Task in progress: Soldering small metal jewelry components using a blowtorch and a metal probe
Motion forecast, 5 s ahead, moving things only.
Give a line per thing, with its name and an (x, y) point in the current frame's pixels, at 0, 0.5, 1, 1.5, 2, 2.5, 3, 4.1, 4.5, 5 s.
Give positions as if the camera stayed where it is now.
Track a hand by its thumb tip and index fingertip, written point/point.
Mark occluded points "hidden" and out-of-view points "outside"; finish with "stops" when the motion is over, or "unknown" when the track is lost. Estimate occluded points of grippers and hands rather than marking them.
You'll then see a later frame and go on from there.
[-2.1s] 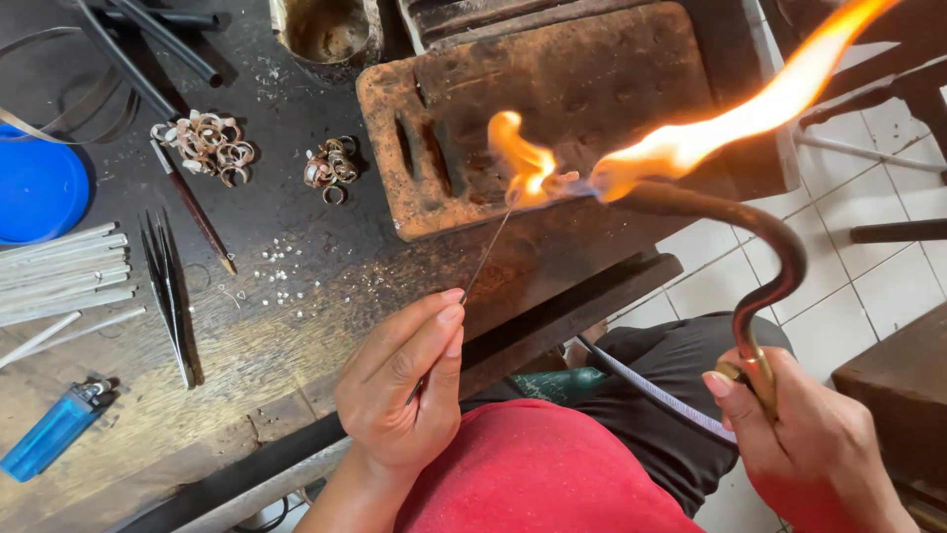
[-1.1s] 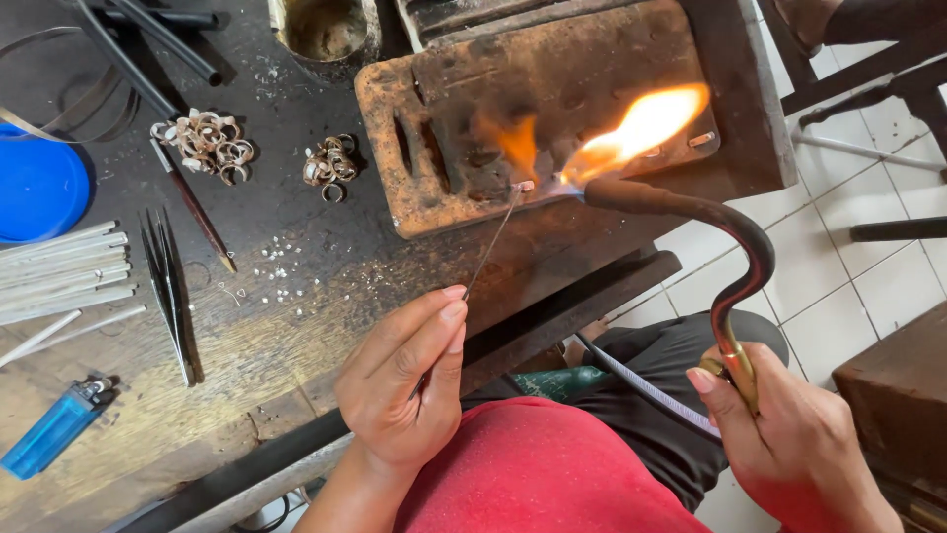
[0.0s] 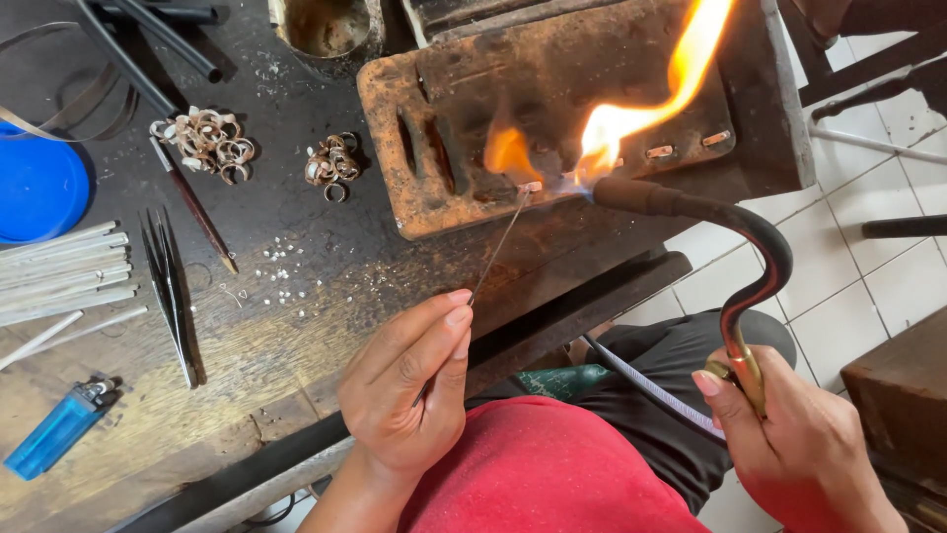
curved-neck blowtorch with brass handle: (774, 247) (779, 246) (786, 245) (799, 246) (903, 207) (867, 208) (791, 208) (808, 234) (807, 232) (806, 220)
thin metal probe: (488, 266) (489, 266) (489, 264) (487, 265) (493, 270) (512, 265) (509, 265) (146, 278) (142, 275) (149, 425)
small silver ring: (530, 187) (530, 187) (530, 187) (530, 187) (530, 187) (538, 189) (538, 190) (198, 187) (210, 183) hidden
left hand: (465, 334)/(467, 317) (465, 333)/(466, 316) (465, 333)/(466, 316) (461, 335)/(463, 319) (464, 339)/(470, 321) (491, 330)/(498, 317) (488, 335)/(496, 319) (141, 313)/(139, 282) (132, 304)/(125, 279) (188, 370)/(194, 320)
right hand: (714, 382)/(723, 380) (715, 380)/(722, 382) (719, 381)/(725, 382) (722, 382)/(729, 377) (749, 363)/(754, 361) (746, 364)/(744, 367) (727, 360)/(729, 366) (728, 346)/(727, 356) (729, 342)/(731, 354) (762, 365)/(784, 396)

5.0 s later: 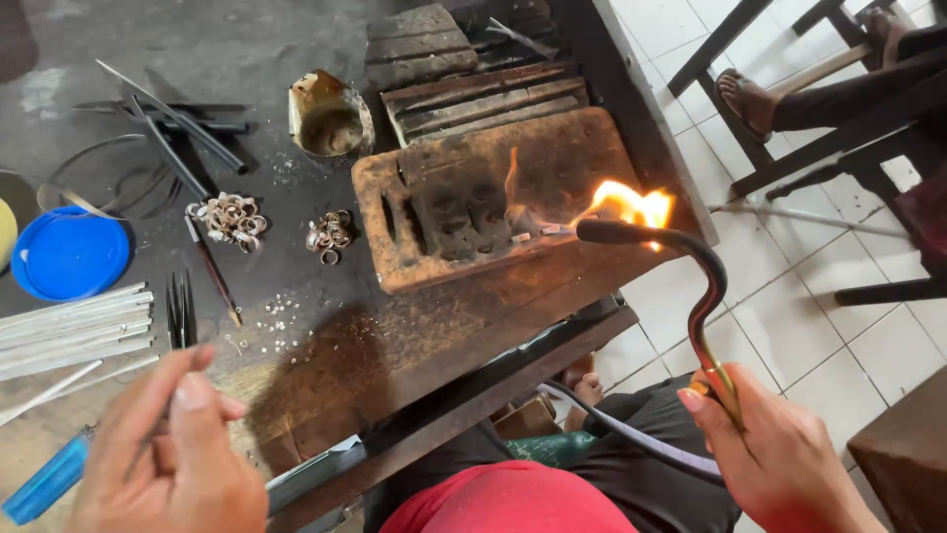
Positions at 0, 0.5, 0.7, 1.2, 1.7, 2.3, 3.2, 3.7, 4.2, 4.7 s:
curved-neck blowtorch with brass handle: (713, 269) (740, 245) (733, 236) (723, 246) (709, 258) (753, 263) (751, 266) (758, 280) (760, 282) (790, 269)
thin metal probe: (154, 431) (454, 307) (456, 305) (461, 305) (460, 311) (481, 302) stops
left hand: (192, 385)/(201, 347) (431, 365)/(434, 348) (433, 363)/(437, 346) (439, 360)/(447, 342) (437, 363)/(441, 349) (461, 362)/(462, 346) stops
right hand: (698, 398)/(722, 426) (711, 389)/(721, 400) (704, 383)/(715, 396) (699, 392)/(712, 406) (691, 402)/(697, 407) (709, 401)/(717, 405) (701, 402)/(705, 402) (701, 416)/(707, 416) (690, 414)/(701, 413) (707, 407)/(717, 411)

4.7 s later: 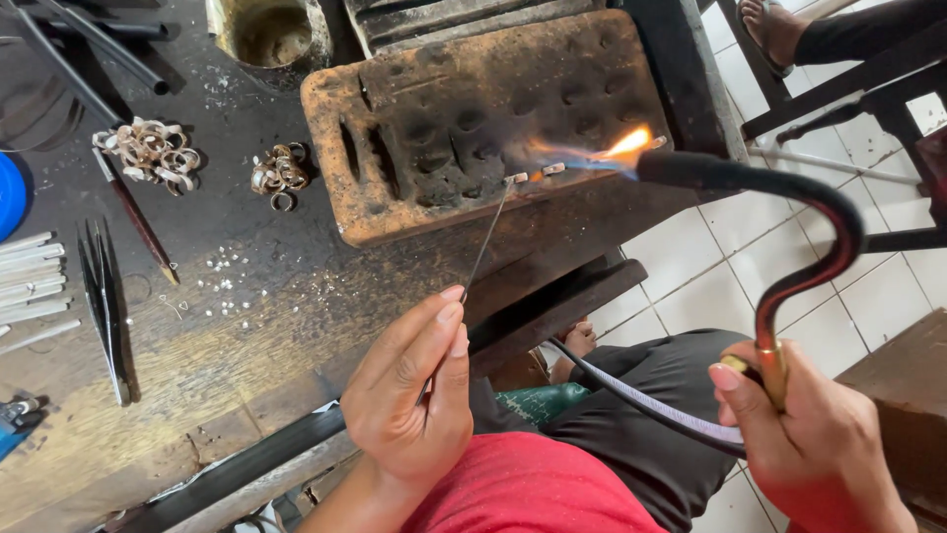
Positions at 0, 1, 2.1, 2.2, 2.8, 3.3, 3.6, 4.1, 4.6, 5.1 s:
curved-neck blowtorch with brass handle: (846, 221) (845, 217) (783, 237) (778, 237) (813, 223) (764, 229) (822, 200) (772, 226) (767, 239) (784, 227)
right hand: (729, 377)/(738, 379) (726, 375)/(742, 390) (716, 380)/(735, 388) (713, 381)/(729, 380) (738, 381)/(755, 373) (724, 380)/(761, 399) (743, 367)/(756, 373) (725, 376)/(730, 371) (722, 376)/(752, 396) (723, 376)/(742, 390)

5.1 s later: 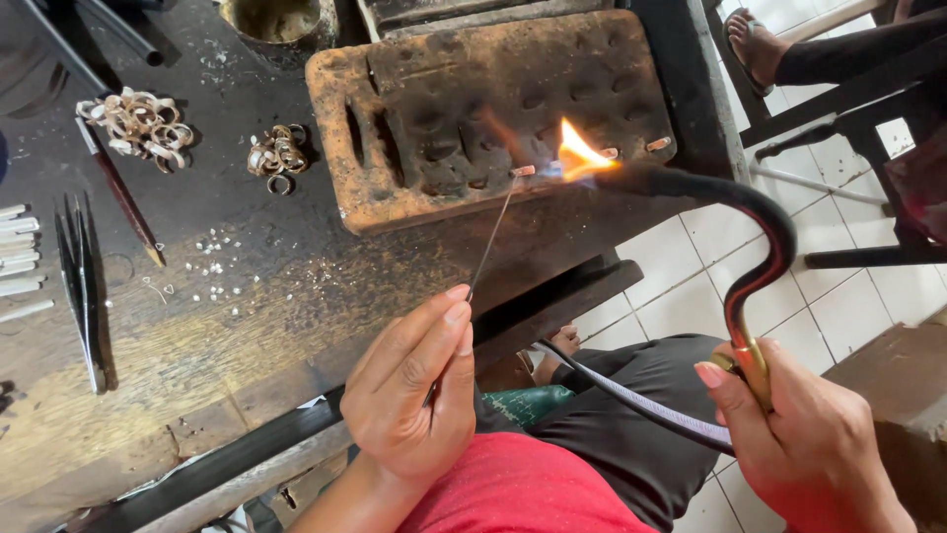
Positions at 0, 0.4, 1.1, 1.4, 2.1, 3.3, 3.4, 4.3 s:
curved-neck blowtorch with brass handle: (780, 231) (813, 220) (832, 221) (773, 235) (761, 242) (766, 235) (743, 246) (787, 230)

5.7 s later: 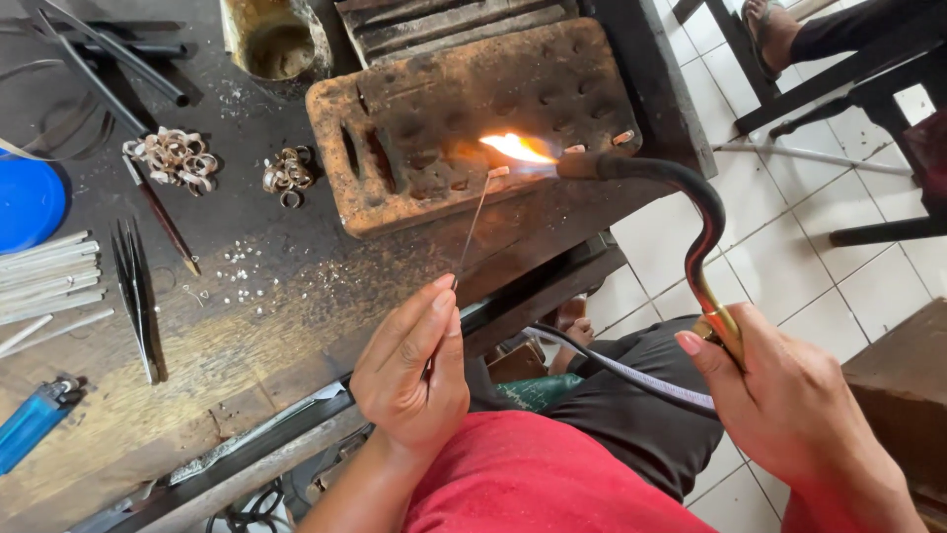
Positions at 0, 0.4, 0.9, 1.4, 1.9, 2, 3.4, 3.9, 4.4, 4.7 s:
curved-neck blowtorch with brass handle: (710, 207) (732, 205) (718, 218) (745, 209) (733, 213) (728, 218) (780, 201) (753, 213) (740, 217) (751, 215)
right hand: (697, 344)/(740, 364) (708, 343)/(748, 363) (693, 350)/(727, 367) (700, 347)/(719, 357) (693, 352)/(710, 356) (688, 352)/(711, 362) (699, 346)/(713, 356) (687, 351)/(703, 363) stops

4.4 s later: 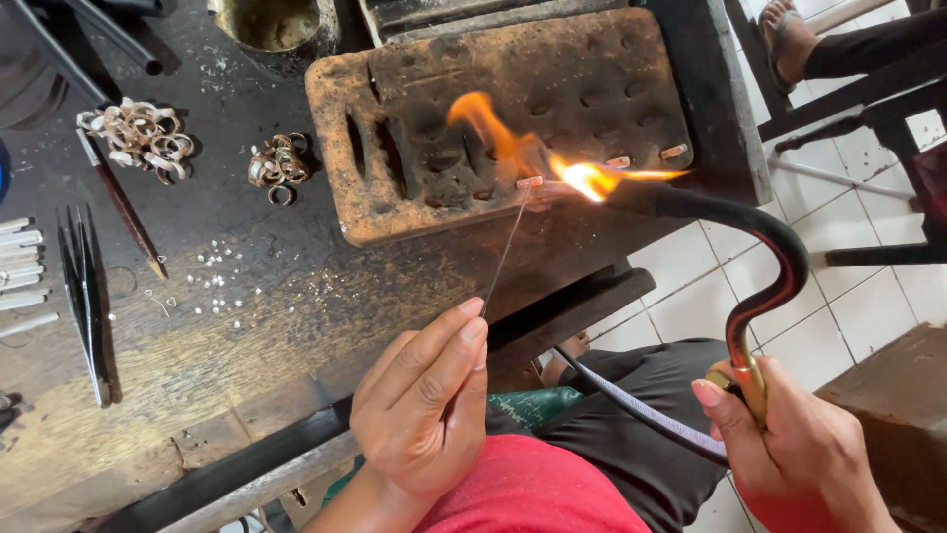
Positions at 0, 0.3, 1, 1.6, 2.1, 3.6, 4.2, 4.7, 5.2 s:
curved-neck blowtorch with brass handle: (790, 249) (804, 248) (806, 246) (790, 249) (799, 250) outside (778, 317) (828, 274) (815, 218)
thin metal probe: (497, 272) (498, 273) (496, 273) (495, 272) (497, 273) (505, 263) (83, 374) outside (401, 323)
small silver ring: (530, 182) (530, 182) (530, 182) (530, 182) (530, 182) (529, 181) (186, 175) hidden hidden
left hand: (482, 343)/(481, 328) (483, 342)/(481, 330) (480, 343)/(479, 329) (478, 344)/(480, 328) (481, 344)/(482, 328) (488, 334)/(493, 316) (87, 379)/(70, 339) outside (377, 382)/(378, 363)
right hand: (709, 395)/(726, 405) (715, 393)/(731, 401) (716, 392)/(734, 405) (710, 393)/(728, 398) (713, 395)/(727, 396) (744, 376)/(739, 380) (713, 351)/(714, 360) (727, 364)/(723, 369) (776, 387)/(821, 420)

